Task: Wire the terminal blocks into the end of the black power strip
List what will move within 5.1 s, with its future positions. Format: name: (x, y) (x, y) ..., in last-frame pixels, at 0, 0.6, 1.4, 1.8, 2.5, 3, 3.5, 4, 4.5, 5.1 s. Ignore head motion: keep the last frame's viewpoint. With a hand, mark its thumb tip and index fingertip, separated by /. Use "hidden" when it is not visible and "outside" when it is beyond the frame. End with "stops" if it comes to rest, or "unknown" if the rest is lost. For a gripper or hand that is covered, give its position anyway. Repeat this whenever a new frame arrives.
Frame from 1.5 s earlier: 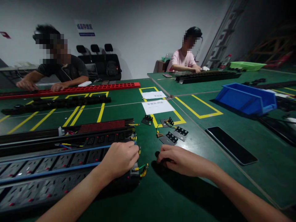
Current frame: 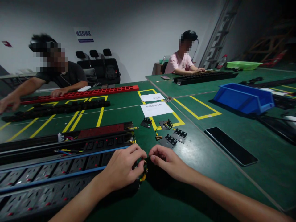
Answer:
left hand: (142, 162)/(145, 162) (141, 156)/(145, 156) (142, 159)/(145, 156) (145, 162)/(146, 160) (141, 163)/(143, 164) (141, 165)/(141, 168) (139, 167)/(139, 171) (138, 169)/(139, 169) (138, 168)/(138, 170) (147, 178)/(147, 172)
right hand: (150, 158)/(150, 159) (153, 161)/(148, 160) (152, 157)/(151, 161) (150, 160)/(150, 164) (153, 151)/(151, 157) (154, 144)/(151, 151) (152, 146)/(150, 153) (152, 147)/(151, 154) (152, 149)/(151, 156) (151, 150)/(151, 157)

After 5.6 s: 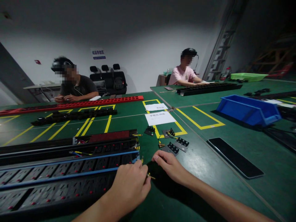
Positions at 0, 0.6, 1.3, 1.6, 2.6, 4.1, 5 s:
black terminal block on grey plate: (182, 144) (182, 144) (182, 144) (182, 144) (183, 141) (167, 162) (157, 173)
left hand: (146, 177)/(144, 179) (147, 179)/(145, 181) (146, 180)/(146, 182) (145, 179)/(146, 182) (145, 178)/(146, 182) (151, 182)/(148, 182) (153, 184)/(148, 181)
right hand: (154, 156)/(154, 163) (154, 156)/(154, 163) (153, 158)/(153, 165) (153, 159)/(153, 166) (178, 138)/(173, 134) (169, 170)/(161, 162) (156, 173)/(153, 172)

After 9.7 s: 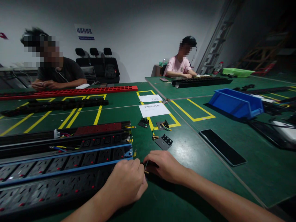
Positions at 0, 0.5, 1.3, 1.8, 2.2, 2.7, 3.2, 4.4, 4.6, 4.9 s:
black terminal block on grey plate: (148, 165) (149, 165) (148, 165) (149, 165) (148, 165) (148, 165) (148, 165) (147, 165) (145, 169) (144, 170)
left hand: (140, 175)/(139, 177) (140, 175)/(139, 177) (140, 174)/(139, 177) (140, 175)/(139, 177) (140, 174)/(139, 177) (141, 175)/(140, 176) (140, 175)/(140, 176) (141, 173)/(139, 173) stops

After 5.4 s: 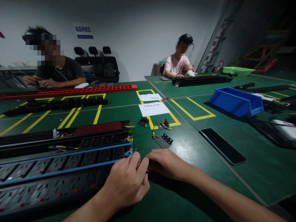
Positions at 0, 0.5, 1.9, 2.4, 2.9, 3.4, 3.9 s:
black terminal block on grey plate: (148, 169) (145, 173) hidden (145, 176) stops
left hand: (142, 173)/(146, 164) (142, 173)/(145, 171) (147, 161)/(145, 159) (132, 132)/(131, 134) (126, 134)/(126, 135) (124, 137)/(125, 139) (126, 136)/(128, 137)
right hand: (149, 165)/(146, 163) (156, 146)/(151, 138) (151, 159)/(154, 154) (155, 143)/(158, 145) (153, 145)/(156, 147) (153, 147)/(156, 148) (153, 148)/(156, 150)

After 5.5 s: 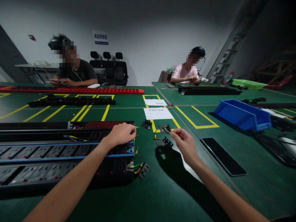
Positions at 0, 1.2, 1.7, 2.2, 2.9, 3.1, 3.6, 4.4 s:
black terminal block on grey plate: (166, 144) (153, 148) (154, 147) (153, 147) (147, 144) (142, 141) (138, 139) (136, 141)

